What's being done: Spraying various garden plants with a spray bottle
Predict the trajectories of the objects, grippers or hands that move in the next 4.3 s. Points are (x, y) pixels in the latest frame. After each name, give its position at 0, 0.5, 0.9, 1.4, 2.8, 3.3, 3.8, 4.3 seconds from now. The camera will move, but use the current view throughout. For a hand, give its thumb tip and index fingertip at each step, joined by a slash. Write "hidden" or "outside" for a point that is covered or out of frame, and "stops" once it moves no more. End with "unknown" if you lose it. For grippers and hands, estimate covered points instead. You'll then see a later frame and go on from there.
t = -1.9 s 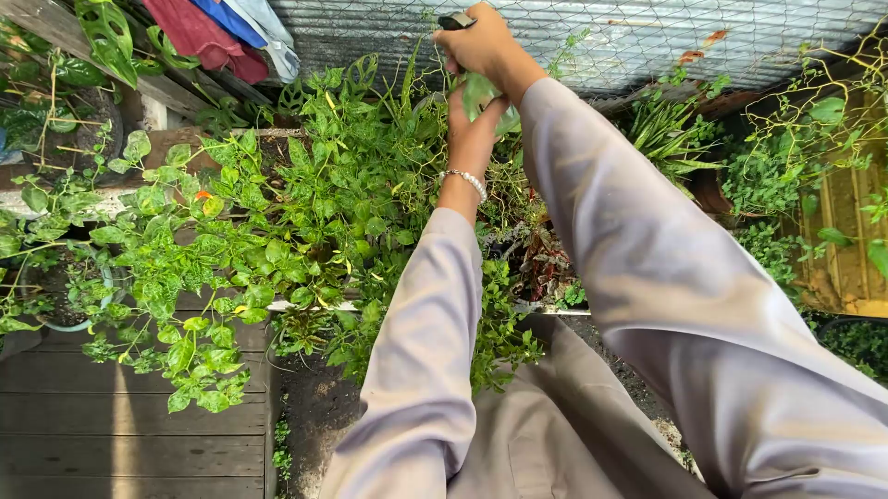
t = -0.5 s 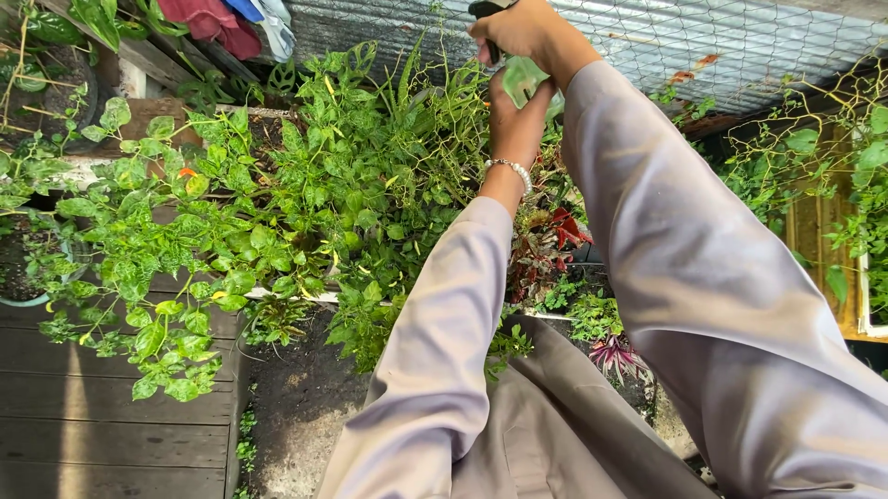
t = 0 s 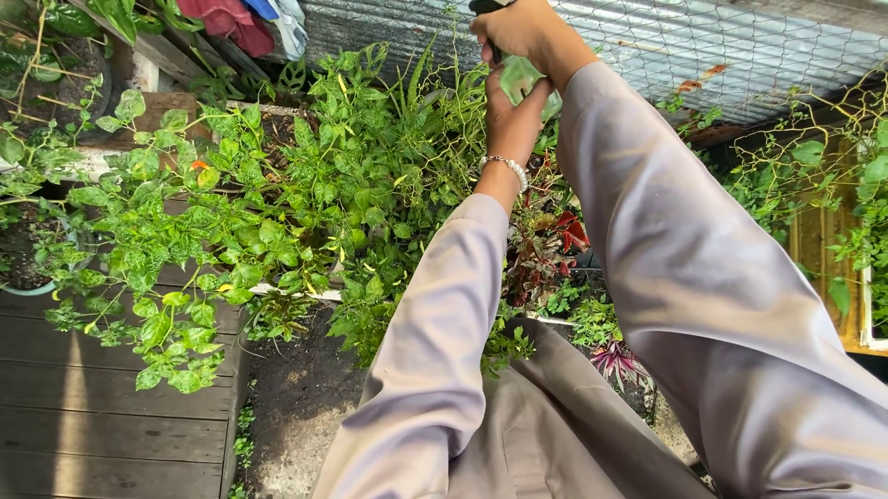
green spray bottle with black nozzle: (519, 76) (516, 77) (514, 75) (529, 76) (575, 79) (579, 95) (580, 108) (565, 227)
left hand: (547, 83)/(511, 65) (546, 83)/(508, 65) (544, 81)/(508, 62) (559, 82)/(526, 65) (607, 86)/(570, 69) (612, 104)/(578, 86) (615, 119)/(579, 99) (592, 256)/(567, 225)
right hand: (477, 35)/(483, 48) (479, 35)/(485, 45) (472, 23)/(483, 48) (489, 22)/(499, 50) (530, 38)/(543, 52) (543, 57)/(550, 64) (544, 69)/(551, 79) (525, 190)/(524, 199)

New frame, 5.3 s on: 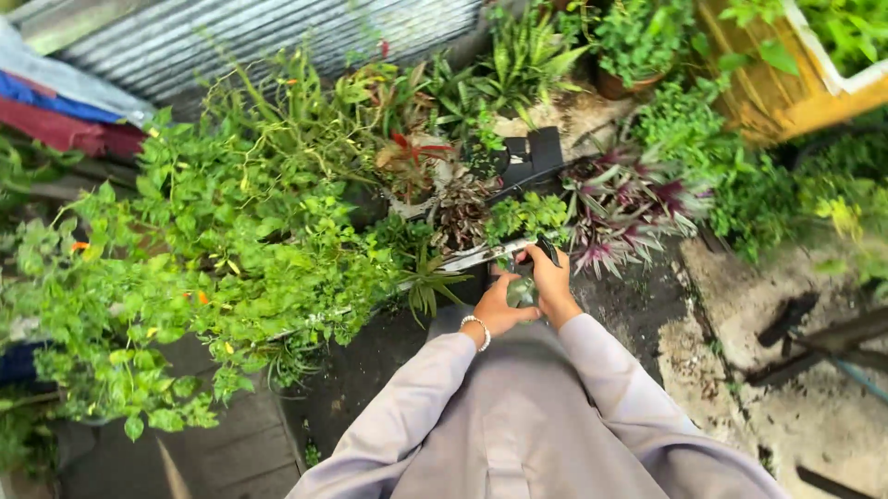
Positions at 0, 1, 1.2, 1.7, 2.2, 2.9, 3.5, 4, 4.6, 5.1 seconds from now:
green spray bottle with black nozzle: (524, 287) (628, 273) (641, 255) (666, 235) (671, 222) (643, 195) (606, 208) (582, 203) (622, 262) (638, 268)
left hand: (539, 317)/(521, 280) (645, 296)/(616, 264) (660, 282)/(626, 254) (684, 260)/(647, 240) (693, 241)/(656, 223) (688, 209)/(646, 185) (650, 229)/(613, 216) (619, 226)/(581, 207) (629, 293)/(613, 265) (643, 304)/(633, 267)
right hand: (526, 248)/(517, 257) (633, 230)/(625, 240) (644, 213)/(636, 222) (671, 195)/(666, 204) (675, 183)/(671, 194) (617, 159)/(627, 173) (573, 190)/(584, 198) (553, 186)/(563, 191) (642, 222)/(632, 230) (668, 224)/(653, 231)

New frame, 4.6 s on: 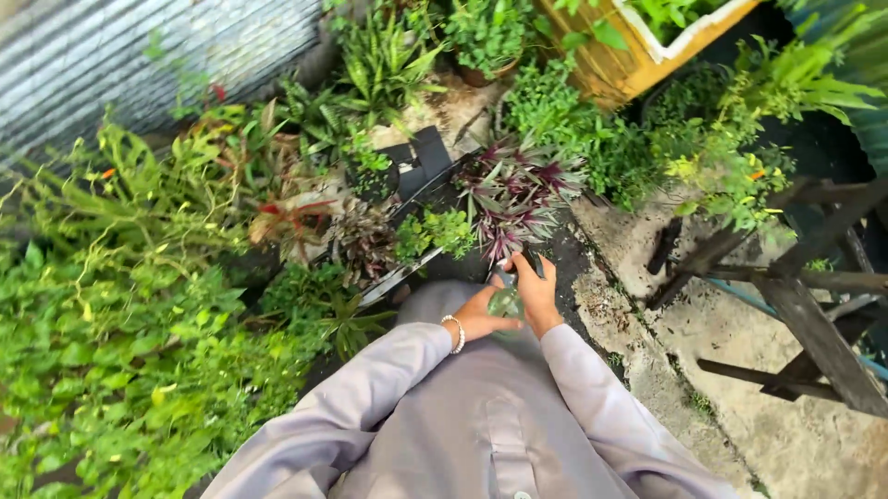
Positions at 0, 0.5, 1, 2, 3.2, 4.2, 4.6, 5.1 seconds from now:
green spray bottle with black nozzle: (509, 298) (524, 302) (540, 293) (562, 202) (624, 162) (729, 159) (726, 162) (745, 168)
left hand: (521, 329)/(506, 296) (536, 336)/(524, 295) (548, 329)/(535, 288) (577, 236)/(558, 210) (649, 186)/(626, 165) (753, 180)/(716, 167) (755, 179)/(722, 160) (761, 188)/(730, 167)
right hand: (514, 256)/(508, 267) (536, 255)/(524, 266) (548, 246)/(538, 256) (566, 152)/(555, 162) (623, 126)/(616, 136) (739, 135)/(732, 142) (740, 141)/(741, 147) (769, 138)/(763, 144)

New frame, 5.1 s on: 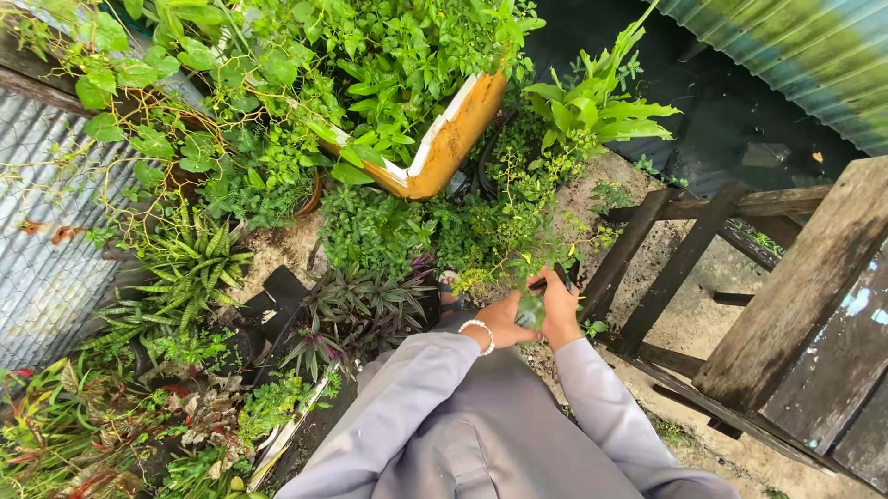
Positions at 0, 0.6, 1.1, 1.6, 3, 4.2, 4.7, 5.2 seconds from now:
green spray bottle with black nozzle: (530, 308) (528, 343) (492, 366) (367, 458) (346, 447) (356, 415) (327, 488) outside
left hand: (544, 336)/(524, 300) (547, 378)/(522, 343) (506, 403)/(495, 356) (396, 490)/(375, 427) (371, 479)/(361, 434) (374, 438)/(361, 411) outside/(350, 466) outside/(318, 497)
right hand: (542, 270)/(537, 278) (527, 301)/(520, 313) (494, 322)/(489, 334) (345, 410)/(342, 413) (324, 396)/(323, 416) (329, 368)/(327, 383) (273, 493)/(279, 496) (266, 498)/outside

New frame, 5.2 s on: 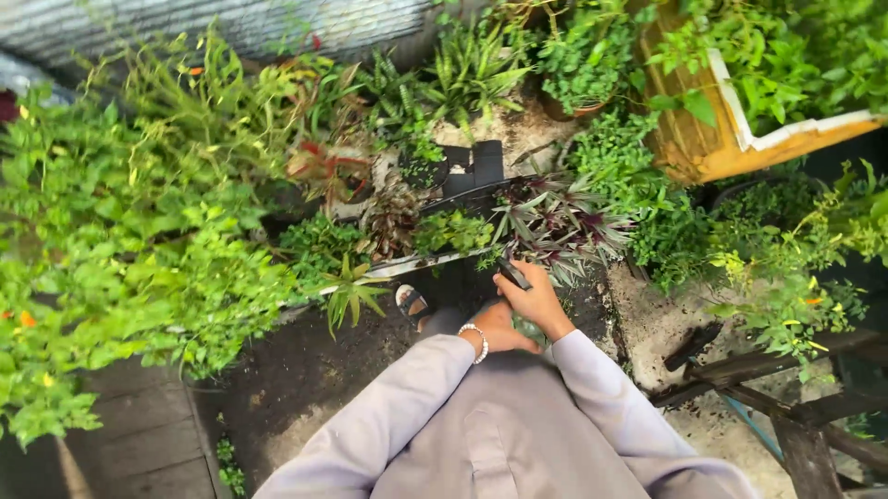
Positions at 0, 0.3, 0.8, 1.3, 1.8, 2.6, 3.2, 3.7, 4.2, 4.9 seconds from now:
green spray bottle with black nozzle: (523, 313) (499, 320) (445, 302) (420, 292) (473, 279) (522, 261) (514, 235) (483, 181) (481, 159) (518, 70)
left hand: (538, 354)/(519, 311) (521, 352)/(502, 313) (475, 330)/(454, 294) (444, 328)/(438, 291) (496, 305)/(483, 271) (542, 287)/(525, 258) (538, 261)/(521, 234) (510, 197)/(490, 177) (503, 178)/(486, 165) (547, 87)/(531, 71)
right hand: (497, 277)/(497, 288) (472, 291)/(475, 298) (417, 278)/(422, 286) (395, 269)/(397, 272) (456, 253)/(456, 254) (515, 225)/(516, 225) (501, 198)/(501, 200) (462, 138)/(462, 148) (464, 124)/(461, 139) (499, 32)/(496, 51)

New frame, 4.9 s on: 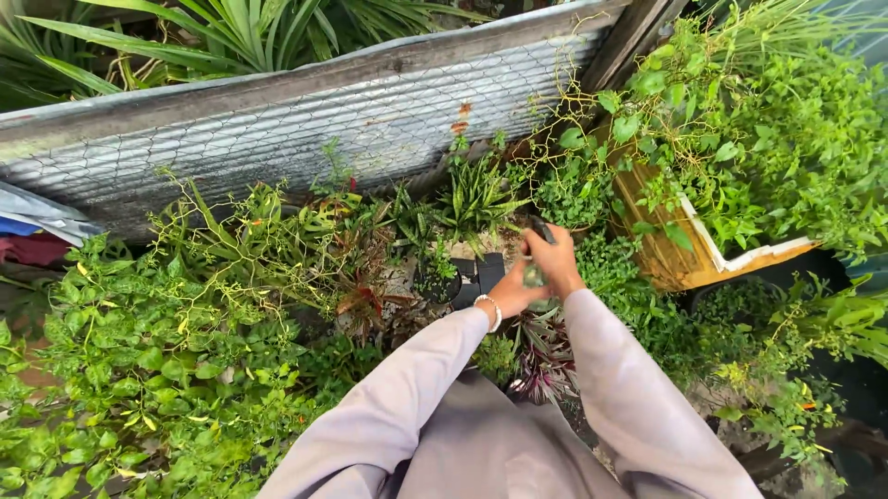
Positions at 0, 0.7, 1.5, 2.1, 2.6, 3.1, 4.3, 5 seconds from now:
green spray bottle with black nozzle: (534, 269) (557, 243) (519, 269) (446, 311) (428, 288) (421, 271) (413, 296) (387, 298)
left hand: (564, 293)/(545, 267) (581, 263)/(563, 238) (548, 292)/(524, 265) (475, 329)/(453, 299) (459, 306)/(438, 278) (447, 288)/(430, 258) (445, 305)/(421, 279) (420, 301)/(387, 276)
right hand: (514, 235)/(513, 249) (555, 200)/(551, 217) (506, 225)/(502, 240) (412, 274)/(417, 285) (397, 248)/(399, 266) (389, 226)/(392, 246) (365, 278)/(369, 285) (334, 279)/(344, 276)

